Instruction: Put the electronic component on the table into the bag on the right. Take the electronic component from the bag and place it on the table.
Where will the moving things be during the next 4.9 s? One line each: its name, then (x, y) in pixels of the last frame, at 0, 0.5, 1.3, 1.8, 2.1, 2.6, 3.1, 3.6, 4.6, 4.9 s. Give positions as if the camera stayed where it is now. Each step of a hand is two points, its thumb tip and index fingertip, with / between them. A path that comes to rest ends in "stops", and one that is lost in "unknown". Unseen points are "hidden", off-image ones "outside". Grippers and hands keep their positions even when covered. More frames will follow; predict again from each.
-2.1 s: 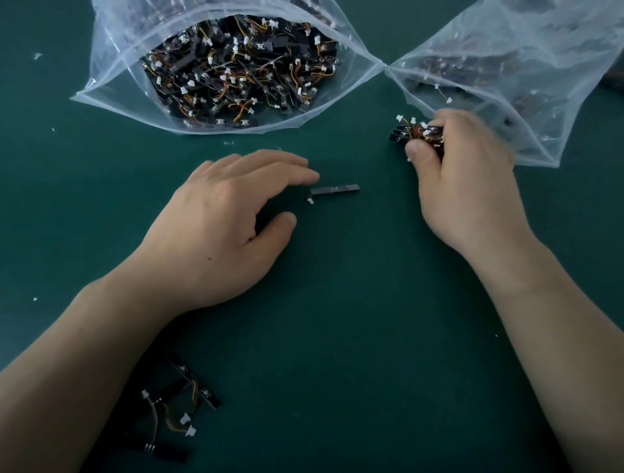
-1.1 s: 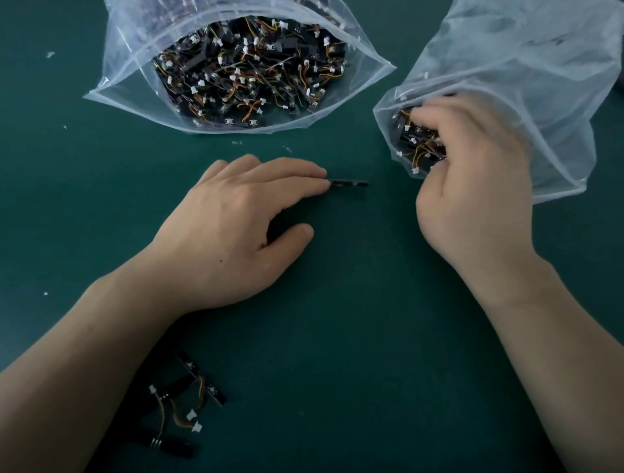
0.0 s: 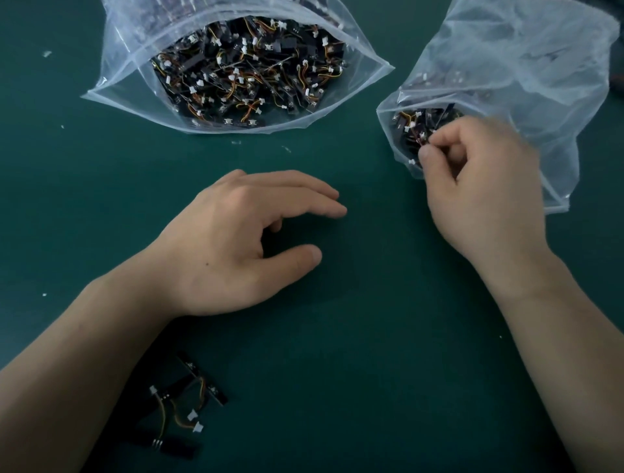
bunch of black wired components: (424, 125) (431, 106) hidden hidden hidden hidden hidden hidden hidden hidden
left hand: (317, 252)/(345, 216) (320, 258)/(347, 220) (283, 197)/(320, 182) (289, 191)/(321, 184) (269, 172)/(300, 164) (272, 179)/(278, 147) (244, 203)/(283, 158) (249, 221)/(262, 192) (252, 224)/(267, 204) (254, 226)/(270, 198)
right hand: (427, 147)/(430, 153) (414, 154)/(430, 107) (259, 290)/(281, 282) unknown

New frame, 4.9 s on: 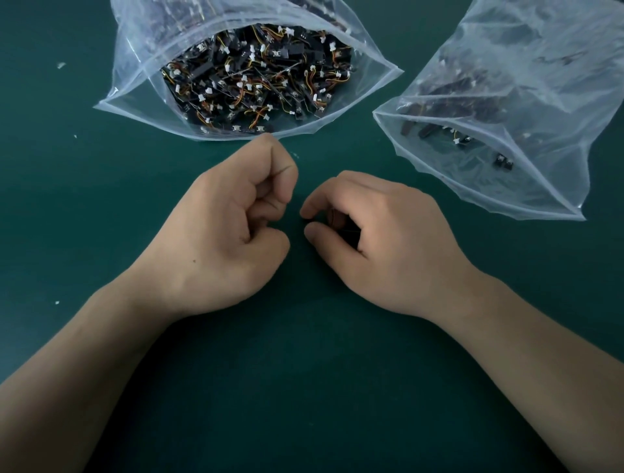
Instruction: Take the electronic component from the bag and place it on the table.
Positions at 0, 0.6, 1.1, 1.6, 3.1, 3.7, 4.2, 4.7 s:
black circuit strip with wire: hidden hidden hidden hidden (342, 199) (346, 192) (373, 175) (361, 162)
black circuit strip with wire: (212, 390) (212, 390) (212, 390) (212, 390) (212, 390) (212, 390) (350, 236) (320, 225)
black circuit strip with wire: hidden hidden hidden hidden (293, 204) (298, 212) (290, 203) (282, 193)
left hand: (263, 232)/(279, 205) (259, 236)/(246, 216) (258, 233)/(248, 228) (312, 229)/(331, 205) (320, 214)/(317, 194) (348, 236)/(326, 196) (356, 271)/(354, 210) (281, 202)/(297, 183)
right hand: (310, 225)/(307, 213) (310, 225)/(307, 215) (312, 225)/(309, 215) (347, 185)/(331, 162) (337, 199)/(347, 204) (341, 169)/(351, 181) (366, 154)/(348, 148) (353, 166)/(345, 153)

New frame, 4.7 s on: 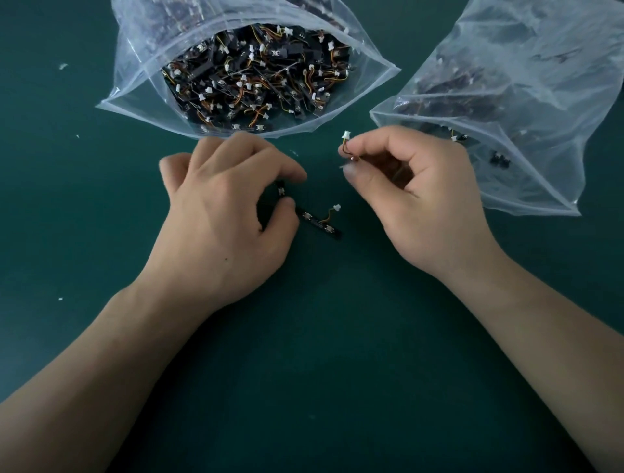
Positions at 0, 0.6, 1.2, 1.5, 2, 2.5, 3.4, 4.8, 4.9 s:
black circuit strip with wire: (359, 159) (344, 182) (344, 189) (344, 190) (336, 189) (334, 186) (333, 201) (323, 260) (324, 259)
black circuit strip with wire: (319, 222) (320, 224) (324, 226) (324, 226) (323, 226) (322, 226) (326, 227) (302, 252) (294, 259)
black circuit strip with wire: (282, 190) (284, 215) (284, 215) (284, 215) (284, 215) (284, 215) (284, 215) hidden hidden
left hand: (281, 200)/(297, 181) (319, 219)/(310, 200) (301, 202)/(312, 201) (304, 203)/(313, 202) (303, 204)/(312, 200) (308, 213)/(313, 200) (317, 211)/(309, 203) (276, 242)/(292, 222) (273, 241)/(289, 220)
right hand: (351, 164)/(343, 151) (353, 181)/(342, 150) (347, 182)/(350, 162) (346, 183)/(354, 183) (332, 192)/(346, 171) (336, 192)/(330, 175) (344, 213)/(329, 183) (324, 268)/(312, 230) (325, 268)/(313, 230)

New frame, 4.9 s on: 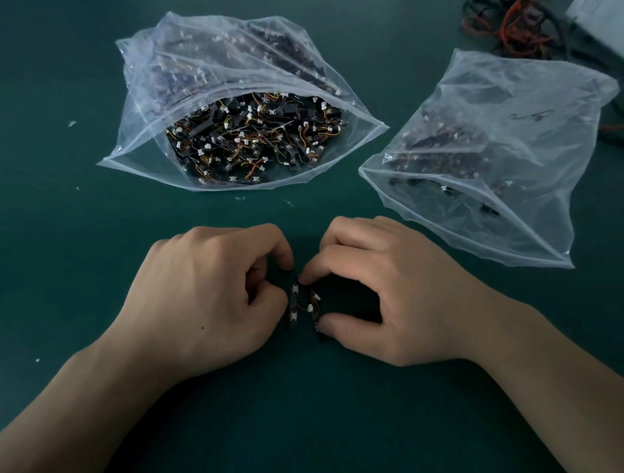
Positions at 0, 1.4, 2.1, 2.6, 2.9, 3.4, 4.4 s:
left hand: (264, 294)/(280, 272) (240, 256)/(273, 257) (241, 257)/(252, 272) (247, 234)/(266, 192) (264, 222)/(251, 176) (249, 222)/(246, 172) (242, 207)/(257, 178)
right hand: (318, 322)/(306, 281) (307, 334)/(288, 282) (308, 331)/(301, 278) (323, 257)/(314, 234) (317, 263)/(312, 239) stops

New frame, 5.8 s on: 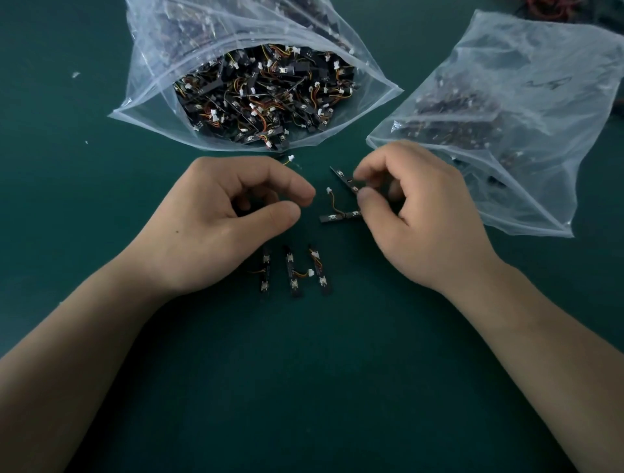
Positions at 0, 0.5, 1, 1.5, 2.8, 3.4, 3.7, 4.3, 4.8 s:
black circuit strip with wire: (344, 181) (332, 170) (332, 170) (332, 170) (335, 176) stops
black circuit strip with wire: (342, 216) (346, 213) (335, 225) (335, 225) (340, 233) (355, 266) (356, 259) (381, 237) (381, 237)
right hand: (364, 189)/(359, 179) (359, 186)/(351, 197) (365, 199)/(346, 186) (357, 193)/(343, 190) (353, 229)/(324, 212) (364, 254)/(342, 231) (357, 266)/(349, 238) (349, 218)/(345, 216) (361, 216)/(349, 201)

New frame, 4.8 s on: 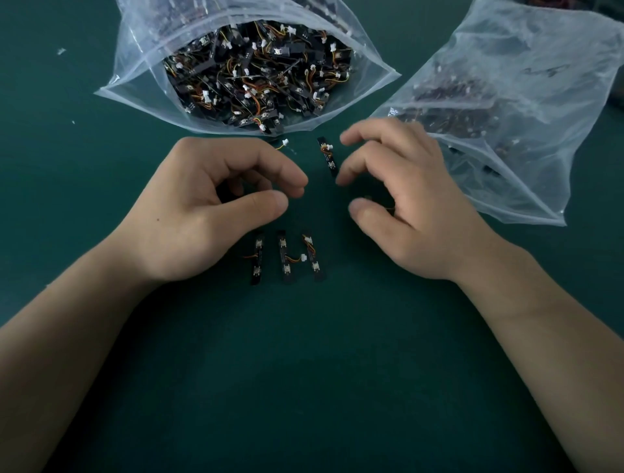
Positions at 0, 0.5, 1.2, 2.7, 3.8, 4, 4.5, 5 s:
black circuit strip with wire: (329, 157) (329, 157) (334, 195) (339, 248) stops
black circuit strip with wire: (374, 224) (374, 224) (374, 224) (374, 224) (369, 238) (368, 234) (360, 243) (360, 246)
left hand: (280, 201)/(301, 189) (280, 198)/(301, 185) (279, 196)/(300, 184) (267, 179)/(287, 167) (270, 178)/(287, 184) (269, 178)/(286, 184) (268, 178)/(288, 184) (263, 169)/(282, 172)
right hand: (355, 202)/(343, 187) (362, 167)/(353, 169) (350, 183)/(342, 179) (364, 178)/(347, 183) (366, 229)/(358, 220) (368, 230)/(357, 204) (368, 242)/(344, 201) (392, 191)/(365, 172)

